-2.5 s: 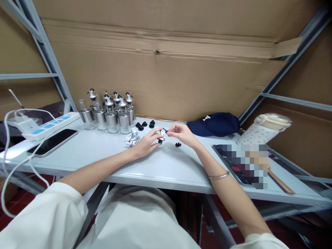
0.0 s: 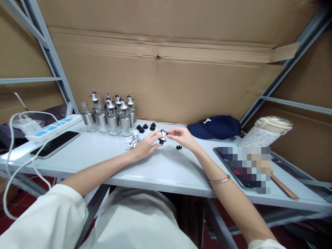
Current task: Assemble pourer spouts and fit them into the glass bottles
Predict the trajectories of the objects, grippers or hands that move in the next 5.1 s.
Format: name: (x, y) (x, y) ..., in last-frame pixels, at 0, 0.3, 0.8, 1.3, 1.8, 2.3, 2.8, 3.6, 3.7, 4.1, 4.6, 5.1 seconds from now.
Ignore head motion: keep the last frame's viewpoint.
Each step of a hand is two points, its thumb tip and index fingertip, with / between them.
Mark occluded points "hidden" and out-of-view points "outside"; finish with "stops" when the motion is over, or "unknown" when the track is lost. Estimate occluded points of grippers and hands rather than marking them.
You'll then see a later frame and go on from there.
silver pourer spout with black stopper: (163, 138) (161, 136) (160, 138) (160, 140) (161, 141) (161, 138) (173, 126) (175, 123) (175, 121) (182, 121) (174, 123) (178, 121)
small black spout lever: (164, 131) (161, 130) (160, 132) (159, 134) (160, 134) (163, 132) (172, 119) (173, 116) (174, 116) (180, 115) (173, 117) (176, 114)
glass bottle with steel sleeve: (102, 120) (102, 120) (102, 120) (102, 120) (102, 120) (102, 120) (103, 121) (91, 107) (111, 109) (160, 138) (165, 145) (166, 146)
left hand: (160, 144)/(164, 139) (159, 143)/(161, 138) (160, 147)/(161, 139) (159, 148)/(160, 143) (160, 148)/(160, 137) (160, 146)/(161, 134) (105, 102)/(100, 94) (92, 90)/(82, 79) (110, 89)/(105, 81) (169, 121)/(166, 116) (173, 134)/(167, 122) (175, 137)/(171, 124)
right hand: (166, 136)/(166, 135) (161, 144)/(159, 130) (161, 144)/(159, 133) (161, 145)/(158, 135) (161, 145)/(164, 140) (162, 142)/(161, 136) (169, 128)/(169, 124) (174, 123)/(173, 124) (175, 124)/(174, 125) (182, 122)/(180, 122) (178, 126)/(172, 124) (182, 127)/(179, 124)

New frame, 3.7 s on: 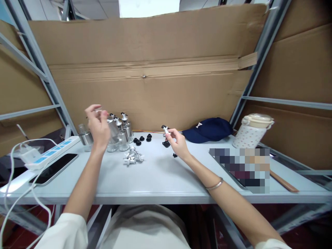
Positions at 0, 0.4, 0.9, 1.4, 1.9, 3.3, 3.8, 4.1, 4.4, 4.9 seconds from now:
silver pourer spout with black stopper: (167, 131) (172, 131) (160, 136) (159, 134) (156, 136) (160, 142) (161, 141) (154, 133) (122, 112) (118, 113)
small black spout lever: (164, 127) (169, 126) (159, 131) (157, 129) (159, 128) (160, 133) (161, 133) (153, 125) (121, 104) (116, 107)
glass bottle with steel sleeve: (105, 129) (155, 150) (158, 156) (158, 157) (162, 159) (161, 162) (162, 162) (158, 154) (131, 137) (125, 131)
left hand: (103, 111)/(99, 106) (160, 133)/(157, 128) (164, 144)/(158, 134) (167, 146)/(162, 134) (171, 150)/(164, 133) (169, 150)/(162, 141) (168, 149)/(161, 141) (163, 141)/(156, 132) (131, 119)/(123, 112) (125, 117)/(118, 114)
right hand: (166, 134)/(166, 135) (172, 132)/(171, 131) (168, 136)/(163, 135) (171, 136)/(168, 134) (170, 138)/(171, 136) (167, 147)/(166, 141) (169, 145)/(166, 141) (171, 140)/(172, 131) (173, 137)/(175, 129) (172, 138)/(172, 131)

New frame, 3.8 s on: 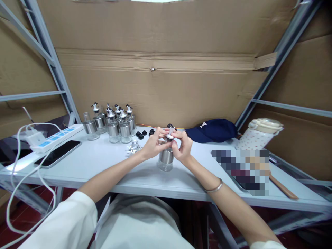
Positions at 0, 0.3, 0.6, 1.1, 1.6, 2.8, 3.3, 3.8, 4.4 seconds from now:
silver pourer spout with black stopper: (170, 135) (166, 125) (134, 101) (126, 104) (85, 112) stops
small black spout lever: (171, 126) (165, 117) (132, 92) (124, 97) (83, 107) stops
glass bottle with steel sleeve: (167, 156) (165, 147) (138, 127) (130, 122) (90, 127) stops
glass bottle with steel sleeve: (90, 127) (90, 127) (90, 127) (90, 127) (90, 127) hidden (122, 123) (129, 126) (125, 130)
left hand: (172, 144)/(166, 136) (168, 135)/(161, 127) (138, 110)/(130, 103) (130, 109)/(124, 105) (125, 119)/(121, 114) unknown
right hand: (174, 140)/(171, 136) (176, 136)/(179, 127) (179, 133)/(181, 125) (177, 134)/(178, 126) (175, 134)/(175, 129) (175, 134)/(173, 130) (174, 134)/(173, 130) stops

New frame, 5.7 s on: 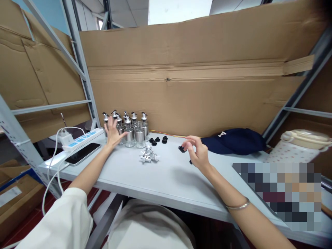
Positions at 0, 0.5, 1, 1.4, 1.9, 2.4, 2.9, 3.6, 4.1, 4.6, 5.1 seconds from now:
silver pourer spout: hidden hidden hidden (148, 148) (176, 149) (175, 154) (174, 157) (174, 157) (173, 157) (173, 159) (174, 163)
small black spout cap: hidden hidden hidden hidden hidden hidden hidden hidden (191, 161) (187, 152) (176, 156)
left hand: (128, 131)/(116, 120) (118, 125)/(105, 118) (150, 145)/(160, 145) (148, 146)/(152, 147) (176, 148)/(175, 146) (177, 153)/(175, 156) (176, 152)/(178, 156) (175, 151)/(173, 155) (174, 150)/(172, 154) (177, 153)/(175, 156) (181, 160)/(176, 160)
right hand: (188, 143)/(186, 140) (188, 143)/(186, 141) (185, 144)/(183, 145) (186, 143)/(183, 144) (176, 149)/(176, 151) (175, 150)/(174, 151) (176, 152)/(176, 152) (197, 156)/(195, 158) (189, 159)/(192, 162) (186, 151)/(188, 156) (175, 152)/(178, 158)

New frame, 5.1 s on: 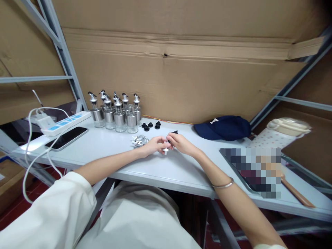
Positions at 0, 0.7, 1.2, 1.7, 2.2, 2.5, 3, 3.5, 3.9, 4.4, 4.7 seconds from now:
silver pourer spout: (166, 148) (166, 147) (167, 145) (166, 146) (166, 147) (167, 145) (166, 141) (171, 132) (174, 128) (172, 130) (169, 140)
black rubber stopper: (147, 129) (147, 129) (147, 129) (147, 129) (147, 129) (147, 129) (147, 129) (147, 127) (148, 129) (149, 127) (159, 130)
left hand: (173, 145)/(168, 145) (172, 144)/(167, 143) (173, 144)/(166, 145) (171, 141)/(170, 145) (172, 142)/(164, 147) (171, 139)/(165, 145) (169, 138)/(165, 142) (148, 128)/(151, 124) (148, 131)/(151, 131) (148, 129)/(151, 129) (159, 131)/(157, 129)
right hand: (168, 137)/(170, 143) (165, 139)/(170, 140) (166, 138)/(171, 140) (172, 142)/(164, 141) (172, 143)/(168, 144) (172, 140)/(167, 141) (169, 135)/(174, 143) (174, 126)/(177, 133) (178, 123)/(181, 130) (176, 127)/(180, 131) (171, 138)/(176, 139)

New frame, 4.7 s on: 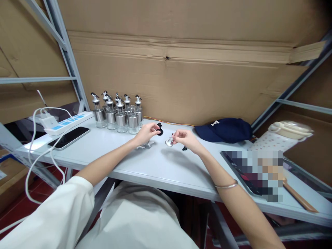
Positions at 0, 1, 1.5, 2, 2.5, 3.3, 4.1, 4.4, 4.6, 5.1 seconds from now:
silver pourer spout: (170, 141) (169, 140) (173, 133) (172, 133) (171, 134) (172, 134) (170, 135) (169, 137) (168, 136) (170, 134)
black rubber stopper: (160, 131) (162, 131) (162, 128) (164, 133) stops
left hand: (160, 132)/(158, 131) (164, 135)/(160, 132) (163, 133)/(158, 130) (164, 137)/(160, 132) (167, 139)/(163, 133) (167, 140)/(166, 136) (167, 138)/(164, 133) (167, 139)/(164, 135) (167, 138)/(163, 134) (165, 137)/(166, 134)
right hand: (171, 140)/(177, 140) (170, 137)/(171, 138) (176, 128)/(177, 130) (173, 133)/(177, 132) (172, 134)/(175, 133) (174, 133)/(176, 133) (171, 137)/(172, 140) (168, 138)/(169, 140) (168, 137)/(167, 139) (170, 136)/(171, 133)

